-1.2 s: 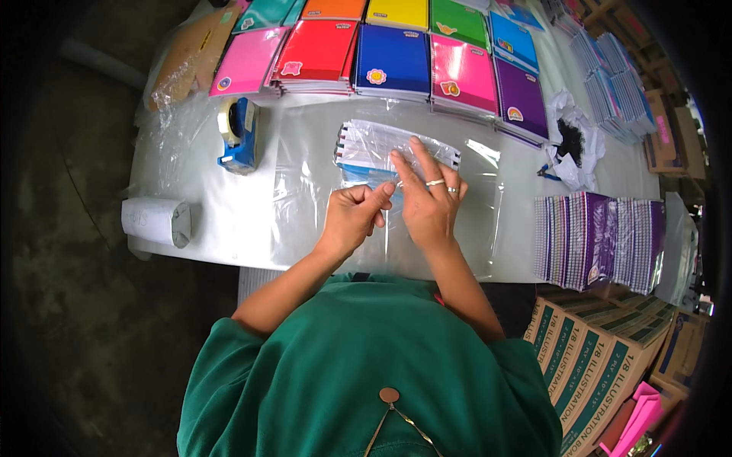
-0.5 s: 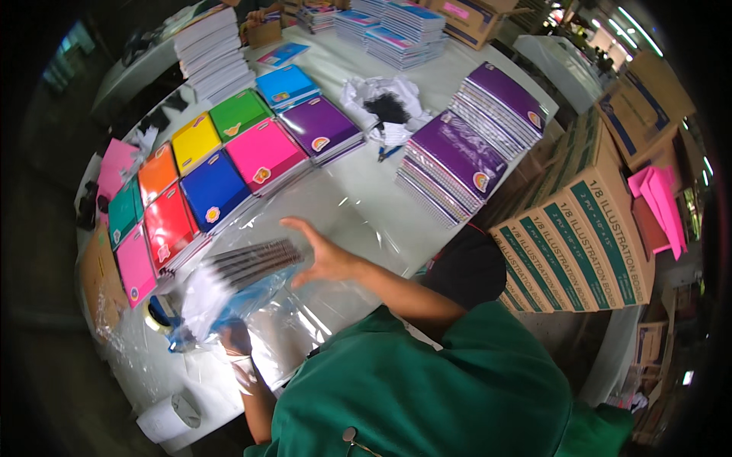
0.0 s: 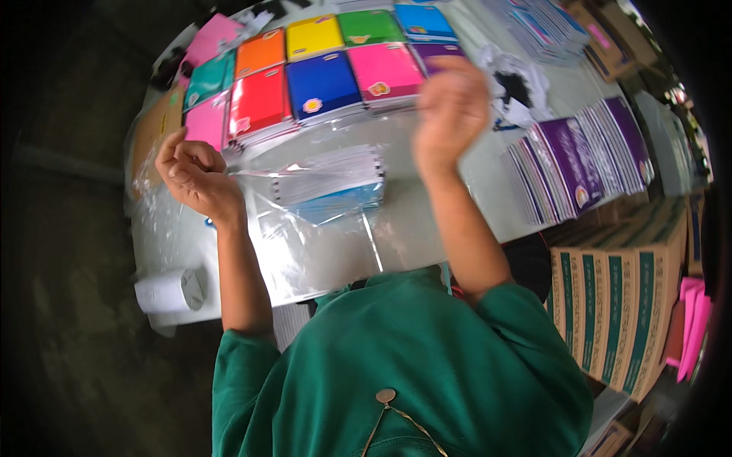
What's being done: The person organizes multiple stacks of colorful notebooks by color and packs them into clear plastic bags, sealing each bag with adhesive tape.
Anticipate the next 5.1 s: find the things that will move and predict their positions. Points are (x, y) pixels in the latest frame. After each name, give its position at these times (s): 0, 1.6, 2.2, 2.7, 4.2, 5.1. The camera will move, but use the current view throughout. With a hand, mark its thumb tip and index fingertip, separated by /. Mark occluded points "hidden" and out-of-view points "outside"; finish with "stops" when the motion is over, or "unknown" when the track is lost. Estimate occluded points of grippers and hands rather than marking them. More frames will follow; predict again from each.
plastic-wrapped notebook bundle with purple cover: (329, 185) (320, 183) (328, 186) (350, 177) (452, 177) (563, 167)
left hand: (173, 167)/(189, 139) (286, 118)/(284, 98) (335, 224)/(338, 233) (211, 212)/(221, 213) (439, 144)/(444, 142) (575, 95)/(545, 76)
right hand: (436, 85)/(425, 68) (337, 201)/(320, 182) (346, 199)/(340, 198) (350, 196)/(351, 201) (504, 258)/(517, 262) (491, 253)/(504, 234)

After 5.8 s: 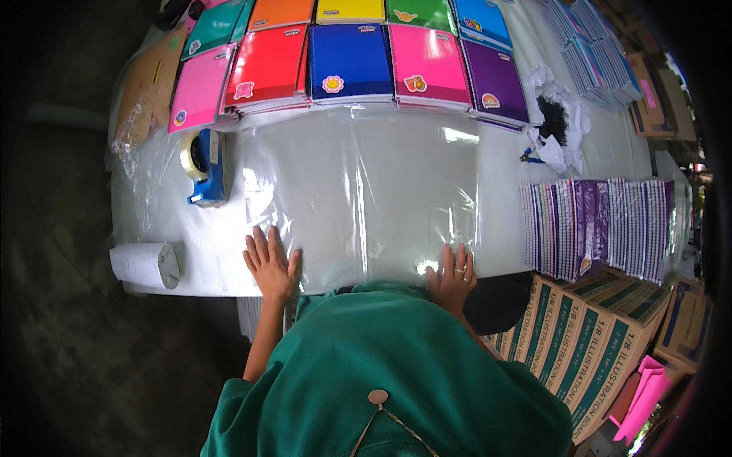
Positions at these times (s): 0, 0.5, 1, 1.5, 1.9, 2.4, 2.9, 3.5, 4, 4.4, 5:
clear plastic wrapping sheet: (360, 200) (370, 202) (363, 203) (370, 204) (375, 195) (418, 169) stops
purple spiral notebook: (494, 82) (494, 82) (494, 82) (494, 82) (494, 82) (492, 86) (386, 178) (394, 195) stops
dark blue spiral notebook: (350, 61) (350, 61) (350, 61) (350, 61) (350, 61) (349, 70) (327, 176) (368, 243) (368, 243) (368, 243) hidden
hot pink spiral notebook: (430, 65) (430, 65) (430, 65) (430, 65) (430, 65) (430, 65) (430, 65) (421, 64) (372, 185) stops
red spiral notebook: (269, 65) (269, 65) (269, 65) (269, 65) (269, 65) (269, 65) (269, 65) (269, 69) (333, 192) (305, 217) (305, 217)
light pink spiral notebook: (201, 88) (201, 88) (201, 88) (201, 88) (201, 88) (201, 88) (201, 88) (201, 88) (201, 88) (197, 90) (341, 199)
right hand: (431, 269)/(449, 248) (445, 232)/(470, 212) (445, 225)/(481, 204) (423, 255)/(446, 229) (445, 233)/(462, 210) (482, 95)/(501, 92) (404, 197)/(405, 181) (409, 69)/(425, 57) (403, 165)/(388, 136) (415, 193)/(410, 161) (459, 140)/(454, 114)

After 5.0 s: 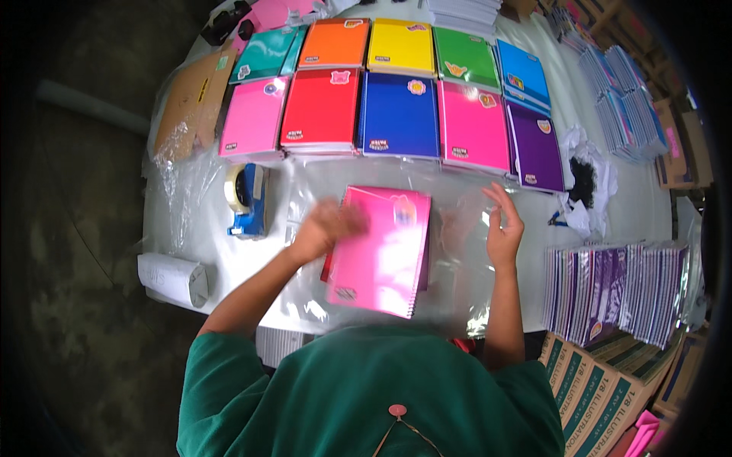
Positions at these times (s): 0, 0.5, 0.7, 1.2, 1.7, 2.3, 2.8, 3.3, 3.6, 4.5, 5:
light pink spiral notebook: (381, 251) (388, 267) (388, 267) (388, 267) (388, 267) (388, 267) (388, 267) (388, 267) (388, 267) hidden hidden
teal spiral notebook: (265, 55) (268, 56) (274, 52) (370, 243) (342, 249) (342, 249) (342, 249) (342, 249) (342, 249) hidden hidden
yellow spiral notebook: (401, 47) (398, 45) (399, 46) (443, 67) (434, 270) (434, 270) (434, 270) (434, 270) (434, 270) hidden hidden
orange spiral notebook: (335, 43) (335, 43) (335, 43) (335, 43) (335, 43) (267, 113) (335, 222) (335, 222) (335, 222) hidden hidden
green spiral notebook: (465, 58) (465, 58) (465, 58) (465, 58) (465, 58) (469, 40) (388, 234) (393, 234) (415, 261) hidden hidden
light blue spiral notebook: (523, 74) (523, 74) (523, 74) (523, 74) (523, 74) (523, 74) (523, 74) (519, 65) (384, 209) hidden hidden
left hand: (344, 227)/(358, 219) (261, 62)/(244, 48) (265, 52)/(243, 42) (334, 241)/(327, 240) (360, 53)/(342, 45) (322, 130)/(330, 115) (393, 266)/(392, 228) (383, 258)/(371, 220) (352, 218)/(326, 200) (378, 330)/(349, 251) (376, 324)/(355, 253)
right hand: (497, 208)/(496, 183) (406, 61)/(440, 51) (400, 63)/(439, 44) (494, 81)/(493, 60) (467, 102)/(473, 97) (493, 50)/(485, 41) (456, 155)/(438, 145) (519, 85)/(514, 75) (462, 233)/(479, 189) (408, 327)/(442, 260) (436, 333)/(453, 261)

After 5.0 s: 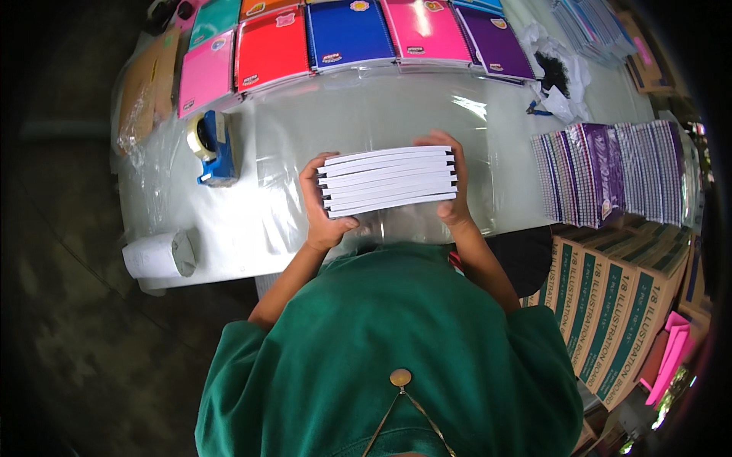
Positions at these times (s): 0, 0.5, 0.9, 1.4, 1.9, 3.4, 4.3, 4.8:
clear plastic wrapping sheet: (373, 128) (373, 128) (373, 128) (373, 128) (389, 156) (367, 154) (379, 111) (391, 114)
light blue spiral notebook: hidden (381, 206) (368, 151) (368, 152) (367, 153) (367, 153) (366, 163) (366, 163)
left hand: (363, 222)/(325, 161) (366, 209)/(352, 183) (333, 159)/(318, 175) (333, 149)/(317, 125) (292, 163)/(280, 157) (307, 172)/(309, 178) (321, 122)/(313, 86) (399, 65)/(385, 56)
right hand: (431, 213)/(429, 141) (391, 208)/(402, 165) (396, 154)/(418, 171) (406, 145)/(410, 124) (456, 158)/(464, 152) (453, 152)/(452, 152) (354, 170)/(366, 174) (356, 169)/(366, 175)

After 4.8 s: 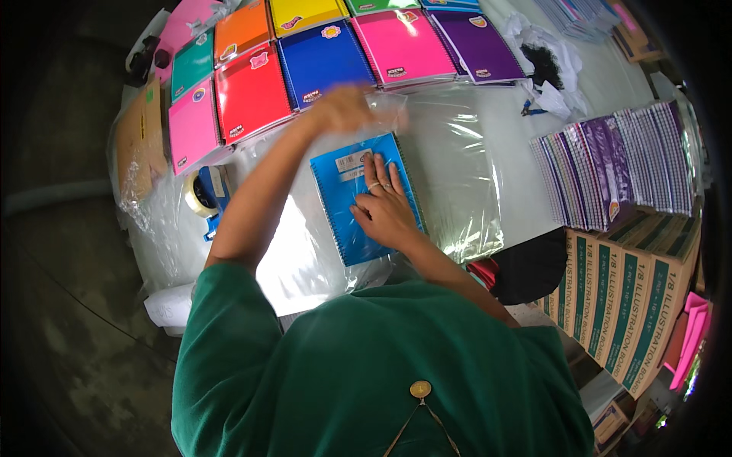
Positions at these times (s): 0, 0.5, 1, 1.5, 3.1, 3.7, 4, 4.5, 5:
light blue spiral notebook: (364, 199) (364, 201) (368, 198) (370, 194) (361, 221) (368, 219) (334, 222) (338, 225) (344, 216)
left hand: (380, 93)/(365, 82) (344, 193)/(325, 164) (390, 245)/(364, 211) (205, 213)/(215, 217) (309, 210)/(289, 172) (381, 216)/(365, 183) (304, 192)/(283, 145) (327, 117)/(319, 90) (284, 234)/(275, 239)
right hand: (354, 208)/(365, 211) (359, 202)/(363, 206) (358, 208)/(370, 212) (371, 216)/(363, 214) (379, 211)/(406, 148) (380, 180)/(402, 137) (360, 221)/(345, 195) (362, 213)/(345, 197) (375, 204)/(369, 209)

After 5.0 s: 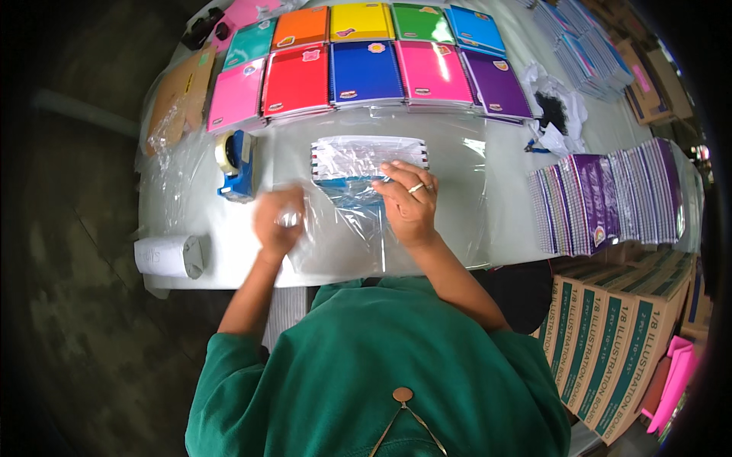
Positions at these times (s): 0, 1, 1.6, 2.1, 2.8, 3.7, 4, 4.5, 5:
clear plastic wrapping sheet: (364, 174) (370, 172) (356, 176) (352, 162) (356, 172) (356, 154) (357, 159) (353, 162) (351, 164)
light blue spiral notebook: (352, 192) (359, 192) (354, 195) (359, 186) (358, 192) (385, 188) (343, 196) (333, 194) (342, 186)
left hand: (295, 197)/(287, 197) (259, 176)/(270, 190) (348, 211)/(344, 230) (312, 182)/(305, 150) (288, 151)/(274, 120) (370, 186)/(360, 159) (334, 168)/(319, 125) (350, 117)/(349, 96) (329, 200)/(329, 207)
right hand: (382, 187)/(376, 186) (383, 185)/(384, 192) (366, 183)/(350, 143) (398, 186)/(419, 124) (369, 263)/(368, 239) (401, 177)/(418, 146) (357, 195)/(352, 168) (362, 187)/(353, 166) (374, 182)/(369, 184)

